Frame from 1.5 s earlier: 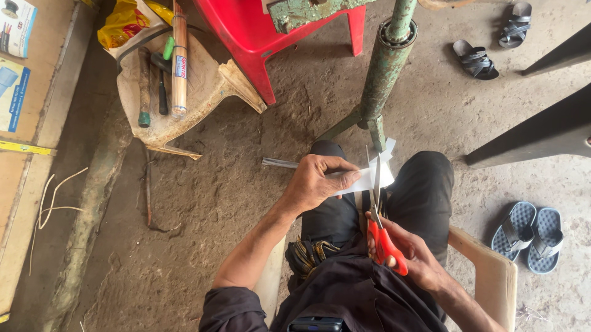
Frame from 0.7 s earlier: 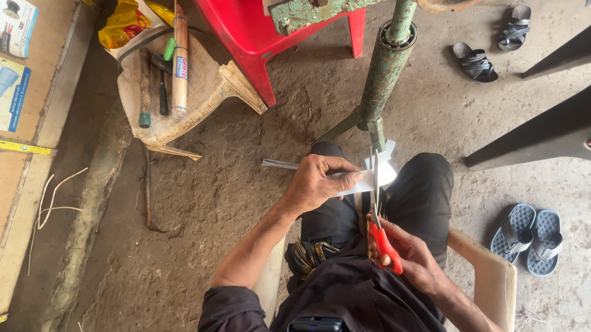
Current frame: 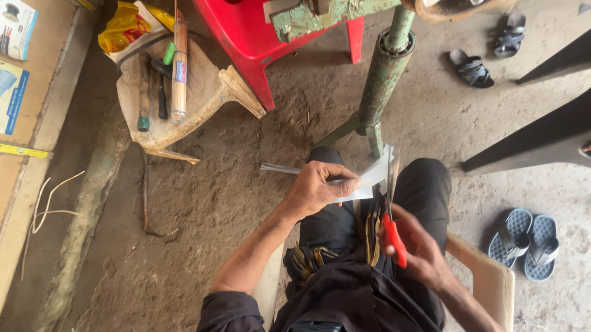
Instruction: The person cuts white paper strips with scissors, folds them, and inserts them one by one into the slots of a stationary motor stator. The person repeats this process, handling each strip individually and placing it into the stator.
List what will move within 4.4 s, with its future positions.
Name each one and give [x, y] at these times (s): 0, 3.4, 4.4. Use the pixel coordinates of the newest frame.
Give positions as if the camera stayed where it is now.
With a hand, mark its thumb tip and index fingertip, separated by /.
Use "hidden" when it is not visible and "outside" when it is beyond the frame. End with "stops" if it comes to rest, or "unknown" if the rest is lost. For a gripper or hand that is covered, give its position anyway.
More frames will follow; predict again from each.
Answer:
red-handled scissors: [390, 219] hidden [513, 4]
white paper strip: [356, 190] [369, 163] [409, 168]
left hand: [357, 184]/[360, 182] [369, 158]/[367, 156] [408, 166]/[408, 156]
right hand: [387, 249]/[388, 208] [526, 0]/outside [414, 178]/[409, 171]

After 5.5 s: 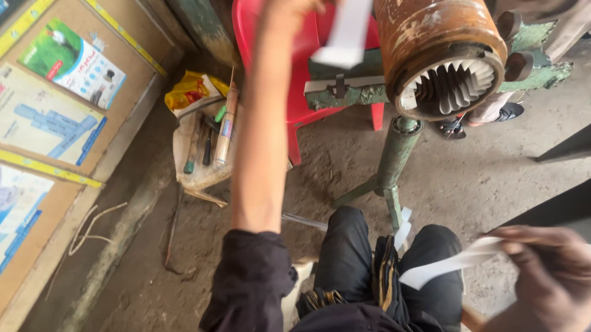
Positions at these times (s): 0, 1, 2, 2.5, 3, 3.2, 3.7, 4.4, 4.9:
white paper strip: [452, 263] [440, 279] [425, 254] [418, 242] [417, 244] [419, 245] [412, 252] [422, 260] [430, 250]
white paper strip: [349, 32] [372, 84] stops
left hand: outside/[332, 3] outside/[314, 12] [209, 108]/[207, 120] [380, 233]/[384, 221] [404, 238]/[406, 223] [404, 253]/[411, 229] [397, 259]/[401, 238] [403, 254]/[401, 243] [409, 248]/[402, 236]
right hand: [514, 250]/[515, 247] [440, 234]/[431, 216] outside [417, 232]/[418, 207] [420, 240]/[427, 241] [410, 244]/[419, 255] [398, 263]/[405, 254] [406, 259]/[410, 247] [418, 255]/[415, 244]

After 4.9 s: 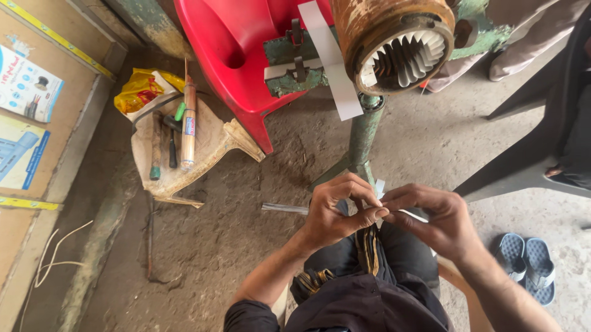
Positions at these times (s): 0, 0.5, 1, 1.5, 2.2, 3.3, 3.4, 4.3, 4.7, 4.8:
white paper strip: [403, 212] [427, 120] [450, 154] [477, 134] [471, 120] [409, 70] [414, 76] [441, 105] stops
left hand: [384, 214]/[377, 204] [418, 3]/outside [434, 5]/outside outside outside outside outside outside outside outside
right hand: [393, 219]/[389, 210] [405, 100]/[410, 90] [403, 88]/[406, 82] [414, 76]/[416, 68] [409, 74]/[409, 64] [407, 91]/[421, 73] [411, 99]/[425, 82] [441, 186]/[461, 147] [455, 172]/[487, 149] [430, 145]/[463, 118]

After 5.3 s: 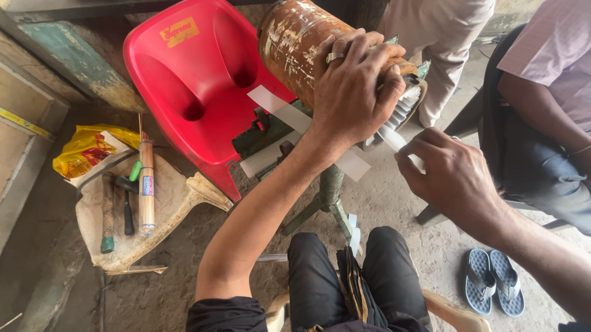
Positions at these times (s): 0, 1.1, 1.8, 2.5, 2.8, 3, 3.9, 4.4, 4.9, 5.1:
white paper strip: [399, 145] [396, 144] [396, 143] [398, 142] [394, 140] [391, 136] [396, 143] stops
right hand: [401, 157]/[404, 154] [393, 165]/[411, 156] [402, 171]/[412, 164] [404, 169]/[422, 166] [399, 164]/[413, 159] [395, 154]/[409, 154] [403, 157]/[403, 117] [398, 155]/[402, 122] [398, 155]/[401, 118] [398, 150]/[402, 119]

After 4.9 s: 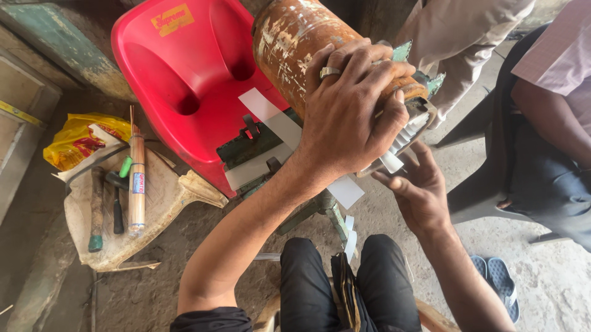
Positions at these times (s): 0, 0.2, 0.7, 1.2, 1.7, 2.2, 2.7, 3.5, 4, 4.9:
white paper strip: [294, 137] [294, 137] [294, 137] [294, 137] [294, 137] [294, 137] [294, 137] [390, 272] outside [384, 280]
left hand: [397, 100]/[404, 66] [398, 100]/[405, 65] [397, 99]/[405, 69] [397, 100]/[405, 69] [397, 99]/[405, 67] [399, 103]/[405, 70] [393, 88]/[395, 47] [411, 311]/[390, 270] [363, 308]/[379, 266] [383, 320]/[379, 279]
right hand: [396, 179]/[403, 136] [397, 173]/[403, 137] [397, 172]/[397, 142] [389, 166]/[391, 139] [391, 167]/[394, 143] [392, 160]/[392, 133] [372, 233]/[379, 199] [423, 269]/[425, 249] [401, 277]/[389, 257] [377, 305]/[386, 305]

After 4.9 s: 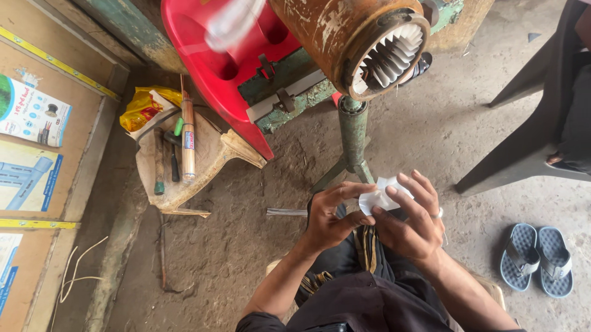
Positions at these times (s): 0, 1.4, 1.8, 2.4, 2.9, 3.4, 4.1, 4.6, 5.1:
white paper strip: [383, 197] [383, 211] [416, 174] [413, 111] [447, 140] [390, 171] [396, 189] [404, 151] [402, 99]
left hand: [373, 222]/[372, 188] [364, 234]/[339, 206] [341, 209]/[331, 204] [314, 210]/[315, 204] [324, 200]/[323, 190] [355, 187]/[354, 161] [367, 184]/[367, 174] [370, 146]/[371, 132] [291, 63]/[281, 42]
right hand: [370, 211]/[376, 209] [370, 220]/[368, 210] [390, 170]/[399, 154] [384, 88]/[388, 79] [372, 85]/[376, 62] [369, 179]/[383, 147] [376, 192]/[387, 171] [392, 156]/[401, 135] [377, 90]/[386, 78]

